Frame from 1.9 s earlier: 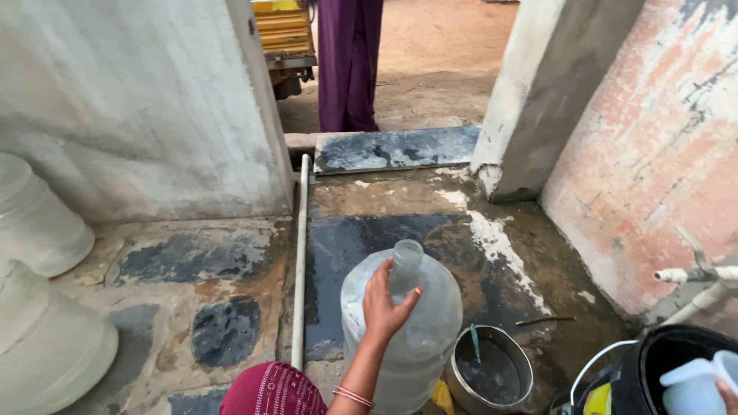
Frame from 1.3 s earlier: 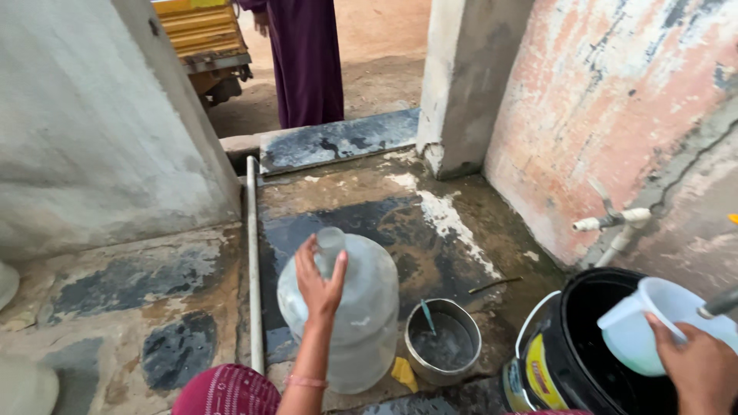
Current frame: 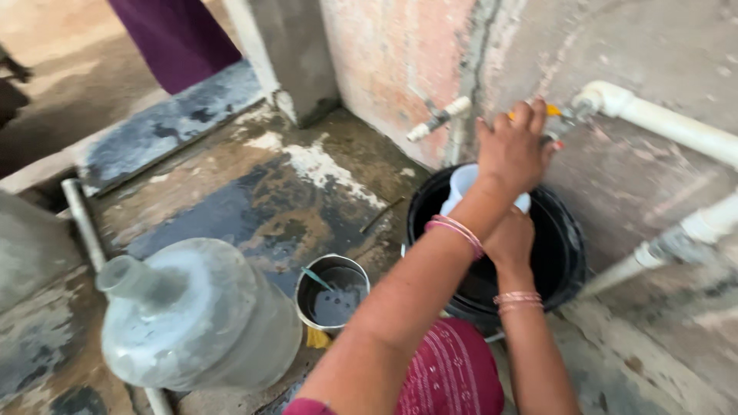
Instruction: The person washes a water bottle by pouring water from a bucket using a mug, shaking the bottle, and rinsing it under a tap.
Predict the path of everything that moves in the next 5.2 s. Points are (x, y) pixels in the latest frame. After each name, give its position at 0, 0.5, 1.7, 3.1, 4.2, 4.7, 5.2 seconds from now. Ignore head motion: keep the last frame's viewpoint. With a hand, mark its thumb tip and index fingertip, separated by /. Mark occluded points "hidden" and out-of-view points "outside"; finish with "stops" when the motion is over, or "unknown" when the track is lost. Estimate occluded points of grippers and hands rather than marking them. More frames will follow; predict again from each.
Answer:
large clear plastic water bottle: (202, 317) (202, 317) (202, 317) (209, 320) (219, 308) (218, 310) (251, 292)
translucent white plastic mug: (475, 198) (500, 200) (465, 207) outside outside (263, 249) (325, 336)
yellow tap lever: (540, 112) (539, 108) (542, 91) hidden hidden hidden hidden
left hand: (557, 147)/(538, 96) (542, 144)/(536, 94) (479, 144)/(484, 74) (213, 282)/(175, 262) (213, 291)/(160, 274) (221, 341)/(153, 283) (181, 342)/(178, 341)
right hand: (467, 214)/(484, 210) (471, 216)/(485, 217) (460, 233)/(478, 236) (156, 284)/(182, 249) (158, 284)/(158, 253) (330, 228)/(372, 226) (376, 230)/(374, 219)

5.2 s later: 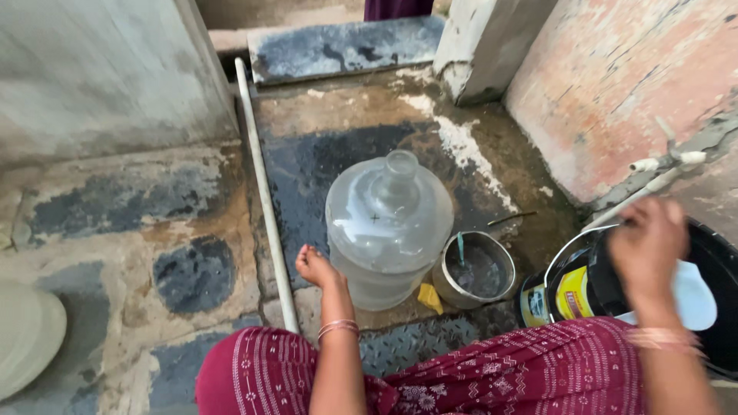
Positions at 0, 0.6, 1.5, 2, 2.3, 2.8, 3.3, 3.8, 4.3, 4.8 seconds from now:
large clear plastic water bottle: (387, 231) (383, 204) (415, 141) (387, 199) (376, 208) (425, 132) (383, 177) (381, 174) (416, 130) (392, 224)
left hand: (312, 245)/(309, 243) (323, 266)/(339, 255) (311, 226)/(325, 207) (310, 133)/(278, 143) (315, 151)/(276, 154) (376, 155)/(330, 89) (318, 135)/(273, 127) (309, 133)/(260, 134) (252, 140)/(269, 141) (331, 173)/(290, 184)
right hand: (611, 229)/(617, 219) (369, 128)/(383, 108) (496, 15)/outside (534, 198)/(505, 224) (504, 219)/(485, 236) (556, 195)/(539, 182) (519, 203)/(507, 204) (522, 196)/(503, 197) (597, 167)/(585, 165) (526, 204)/(513, 211)

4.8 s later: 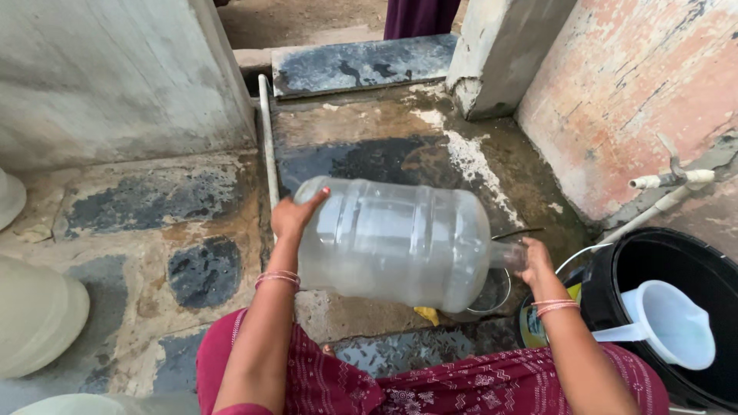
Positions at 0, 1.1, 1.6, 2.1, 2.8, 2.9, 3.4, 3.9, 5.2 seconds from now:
large clear plastic water bottle: (392, 244) (391, 151) (476, 159) (508, 117) (494, 105) (480, 106) (506, 98) (503, 106) (450, 113)
left hand: (326, 191)/(290, 201) (297, 161)/(262, 130) (489, 188)/(438, 84) unknown
right hand: (526, 231)/(513, 237) (556, 198)/(543, 198) (443, 250)/(435, 252) (429, 207)/(420, 205) (430, 217)/(422, 214) (426, 216)/(418, 213) (431, 215)/(424, 210) (437, 225)/(431, 219) (475, 232)/(477, 230)

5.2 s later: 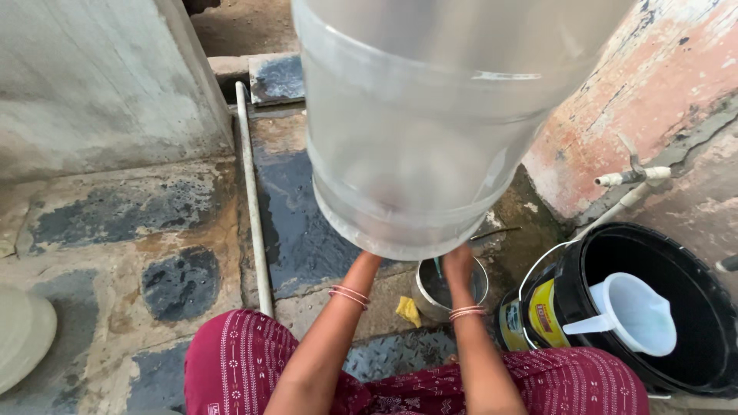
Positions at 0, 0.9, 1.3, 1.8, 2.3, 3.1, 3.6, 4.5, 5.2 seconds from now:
large clear plastic water bottle: (427, 121) (399, 107) (417, 73) (385, 72) (347, 131) (367, 253) (358, 249) stops
translucent white plastic mug: (633, 312) (633, 312) (633, 312) (633, 312) (633, 312) (633, 312) (635, 304) (685, 295) (691, 301)
left hand: (410, 215)/(396, 207) (431, 226)/(418, 217) (439, 205)/(423, 187) (418, 191)/(394, 182) (378, 164)/(383, 170) (352, 215)/(392, 222) (328, 198)/(381, 215) (520, 216)/(518, 211) (727, 257)/outside
right hand: (454, 237)/(456, 234) (427, 218)/(414, 212) (429, 214)/(415, 205) (421, 209)/(404, 203) (568, 195)/(597, 182) outside (634, 347)/(633, 339) (636, 314)/(646, 309) (623, 316)/(630, 309)

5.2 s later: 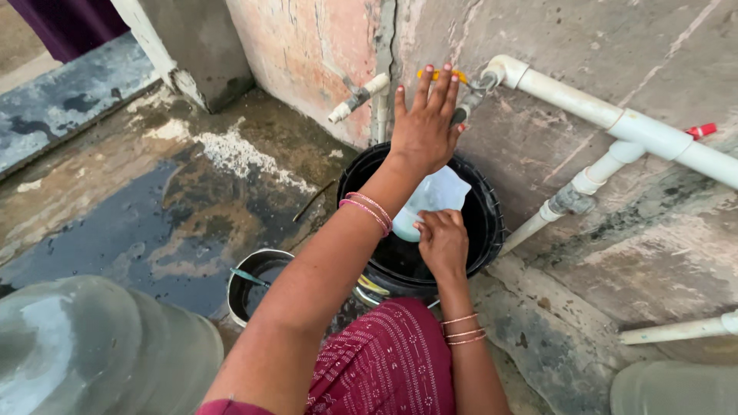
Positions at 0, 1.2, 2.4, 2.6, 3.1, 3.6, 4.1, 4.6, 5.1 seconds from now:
large clear plastic water bottle: (98, 352) (98, 352) (96, 386) (101, 385) (105, 386) (101, 378) (102, 380) (103, 382) (101, 374)
translucent white plastic mug: (431, 202) (460, 284) outside outside outside outside outside outside outside
yellow tap lever: (444, 76) (506, 151) hidden hidden hidden hidden hidden hidden hidden
left hand: (459, 127)/(452, 76) (326, 261)/(312, 203) (85, 322)/(29, 316) (96, 325)/(35, 318) (104, 334)/(46, 323) (103, 335)/(48, 319) (102, 338)/(47, 319) (100, 335)/(47, 318) (108, 330)/(40, 322)
right hand: (419, 224)/(420, 215) (473, 284)/(486, 270) outside outside (68, 313)/(79, 292) (105, 316)/(117, 299) (102, 329)/(107, 313) (84, 334)/(99, 314) (10, 361)/(24, 331)

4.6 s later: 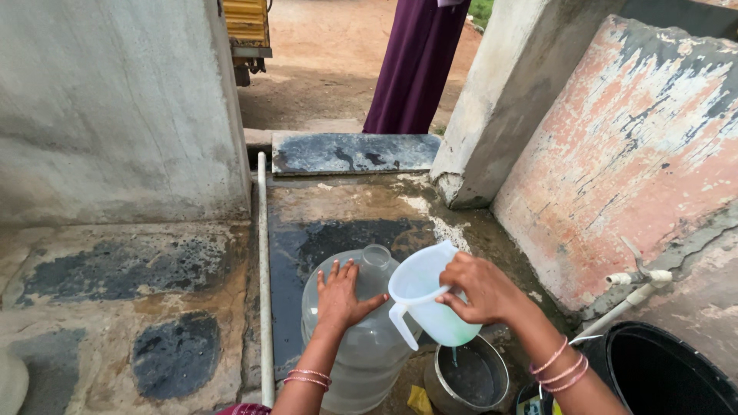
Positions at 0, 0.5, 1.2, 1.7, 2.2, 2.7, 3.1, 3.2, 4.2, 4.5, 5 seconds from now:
large clear plastic water bottle: (360, 332) (359, 325) (364, 325) (361, 325) (364, 328) (361, 330) (359, 334) (361, 338) (436, 286) (409, 242) (389, 297)
translucent white plastic mug: (435, 295) (429, 295) (423, 262) (422, 259) (544, 293) (650, 397) (677, 409) stops
left hand: (386, 300)/(354, 265) (386, 300)/(350, 265) (390, 302)/(347, 270) (386, 306)/(347, 273) (361, 289)/(334, 267) (348, 289)/(323, 267) (345, 293)/(322, 272) (340, 293)/(320, 274) (350, 332)/(378, 333) (288, 312)/(302, 291) (295, 249)/(266, 261)
right hand: (440, 298)/(449, 291) (424, 286)/(435, 274) (413, 261)/(423, 244) (397, 276)/(407, 260) (523, 285)/(540, 288) (620, 393)/(635, 376) (402, 272)/(405, 256) (370, 270)/(376, 248) (426, 130)/(436, 132) (483, 148)/(482, 138) (539, 271)/(526, 282)

